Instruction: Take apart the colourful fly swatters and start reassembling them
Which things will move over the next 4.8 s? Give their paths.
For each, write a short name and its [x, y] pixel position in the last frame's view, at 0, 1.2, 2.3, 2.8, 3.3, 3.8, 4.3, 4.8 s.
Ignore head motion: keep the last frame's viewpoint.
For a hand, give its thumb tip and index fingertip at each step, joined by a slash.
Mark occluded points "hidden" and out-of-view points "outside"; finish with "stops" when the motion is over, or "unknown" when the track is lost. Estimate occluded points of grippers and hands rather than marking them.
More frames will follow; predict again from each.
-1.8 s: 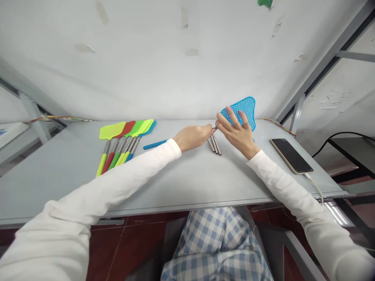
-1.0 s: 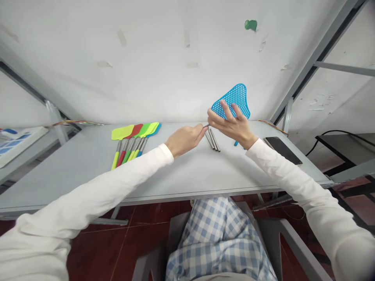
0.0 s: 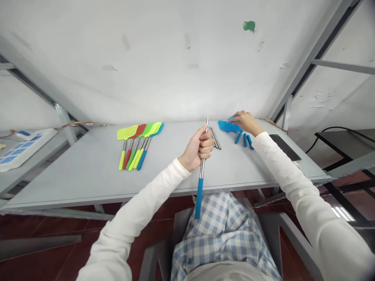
metal swatter rod: [204, 148] [215, 118] [215, 128] [229, 123] [207, 140] [206, 137] [206, 137] [210, 137]
blue handle grip: [199, 198] [208, 149] [206, 137] [203, 145] [186, 133] [210, 134] [223, 136] [236, 137]
left hand: [210, 123]/[202, 139] [212, 127]/[215, 128] [208, 141]/[206, 145] [204, 139]/[200, 147] [188, 131]/[191, 131] [207, 139]/[203, 127] [203, 143]/[205, 135] [205, 139]/[208, 131]
right hand: [234, 122]/[228, 122] [216, 99]/[217, 109] [220, 113]/[219, 120] [235, 103]/[235, 113] [203, 131]/[200, 126] [210, 125]/[211, 129] [236, 131]/[235, 128] [214, 133]/[213, 129]

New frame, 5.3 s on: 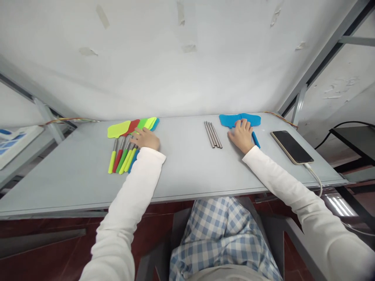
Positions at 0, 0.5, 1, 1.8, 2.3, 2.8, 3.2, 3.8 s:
blue swatter head: [156, 123] [156, 123] [156, 123] [165, 117] [216, 100] [214, 109] [210, 109] [208, 109]
metal swatter rod: hidden hidden hidden [155, 135] [204, 133] [206, 130] [207, 132] [204, 133]
blue handle grip: [133, 162] hidden hidden hidden hidden [200, 156] [202, 151] [199, 157]
left hand: [151, 136]/[148, 130] [142, 139]/[138, 135] [145, 142]/[140, 137] [160, 134]/[161, 134] [208, 133]/[204, 130] [208, 124]/[209, 126] [209, 126]/[210, 128] [208, 121]/[208, 128]
right hand: [231, 132]/[237, 125] [244, 137]/[248, 128] [247, 137]/[251, 135] [220, 138]/[219, 138] [204, 109]/[219, 103] [211, 113]/[226, 104] [206, 117]/[211, 115] [207, 114]/[209, 121]

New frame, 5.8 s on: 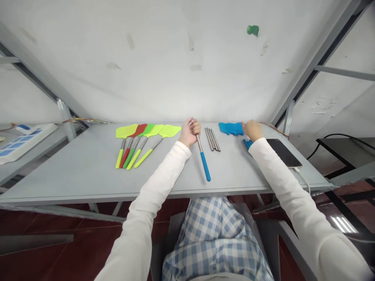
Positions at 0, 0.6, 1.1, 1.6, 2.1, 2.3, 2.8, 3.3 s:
metal swatter rod: [197, 138] [209, 117] [220, 135] [214, 143] [198, 125] [206, 128] [227, 123] [229, 104]
blue handle grip: [205, 166] [209, 148] [180, 140] [185, 144] [207, 149] [204, 155] [212, 137] [198, 134]
left hand: [192, 118]/[190, 122] [209, 125]/[212, 130] [206, 138]/[206, 136] [213, 145]/[214, 143] [204, 127]/[206, 127] [214, 135]/[212, 134] [212, 139]/[206, 144] [197, 132]/[195, 141]

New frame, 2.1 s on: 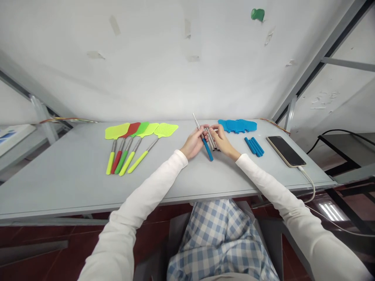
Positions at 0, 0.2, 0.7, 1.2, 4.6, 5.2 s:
metal swatter rod: [197, 125] [207, 128] [228, 122] [229, 101] [207, 142] [207, 142]
blue handle grip: [207, 150] [205, 156] [212, 137] [197, 134] [242, 145] [242, 145]
yellow swatter head: [166, 130] [166, 130] [166, 130] [166, 130] [178, 129] [174, 108]
metal swatter rod: [152, 144] [152, 144] [152, 144] [152, 144] [158, 142] [179, 130]
yellow handle grip: [138, 162] [138, 162] [138, 162] [138, 162] [126, 162] [184, 152]
left hand: [205, 127]/[207, 127] [216, 136]/[214, 135] [214, 140]/[208, 145] [197, 133]/[196, 143] [156, 146]/[156, 144] [178, 137]/[181, 133]
right hand: [210, 129]/[209, 130] [206, 127]/[206, 127] [224, 110]/[228, 121] [230, 88]/[228, 94] [309, 142]/[292, 143] [300, 144]/[290, 144]

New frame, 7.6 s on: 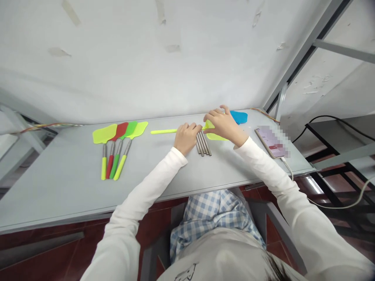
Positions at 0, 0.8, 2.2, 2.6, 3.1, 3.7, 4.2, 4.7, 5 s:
yellow swatter head: [214, 130] [214, 127] [208, 119] [209, 127] [214, 132] [212, 134] [230, 111] [234, 114] [234, 117]
metal swatter rod: [190, 130] [186, 127] [184, 128] [189, 132] [191, 134] [190, 132] [175, 129] [183, 126] [183, 125]
yellow handle grip: [163, 131] [161, 133] [160, 134] [165, 138] [165, 137] [166, 135] [156, 154] [185, 150] [193, 149]
left hand: [198, 131]/[201, 132] [192, 127]/[196, 129] [192, 127]/[195, 129] [195, 131]/[198, 132] [198, 134]/[201, 135] [200, 134]/[202, 135] [179, 124]/[183, 128] [185, 106]/[184, 122] [178, 105]/[182, 120]
right hand: [203, 128]/[204, 121] [208, 134]/[202, 130] [206, 134]/[207, 136] [205, 121]/[205, 121] [207, 131]/[205, 113] [203, 131]/[202, 130] [227, 107]/[225, 106] [236, 116]/[235, 115] [232, 122]/[231, 121]

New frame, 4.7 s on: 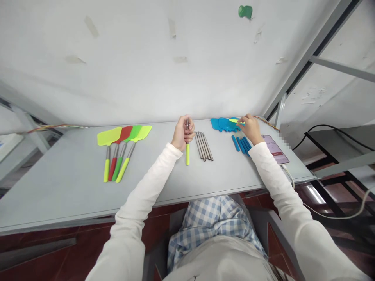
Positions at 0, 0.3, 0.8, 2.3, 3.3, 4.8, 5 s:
metal swatter rod: [188, 131] [188, 130] [204, 121] [191, 143] [193, 147] stops
yellow handle grip: [188, 155] [197, 154] [203, 145] [169, 140] [229, 134] [236, 138] [237, 140]
yellow fly swatter: [131, 150] [131, 150] [131, 150] [131, 150] [131, 150] [136, 151] [143, 151]
left hand: [190, 113]/[188, 127] [184, 111]/[187, 125] [194, 120]/[201, 120] [174, 149]/[167, 137] [186, 147]/[186, 141] [138, 159]/[134, 158] [145, 158]/[140, 157]
right hand: [238, 123]/[237, 122] [234, 129]/[233, 128] [200, 126]/[200, 132] [190, 137]/[188, 126] [230, 138]/[232, 133] [236, 141]/[247, 132] [236, 142]/[242, 137]

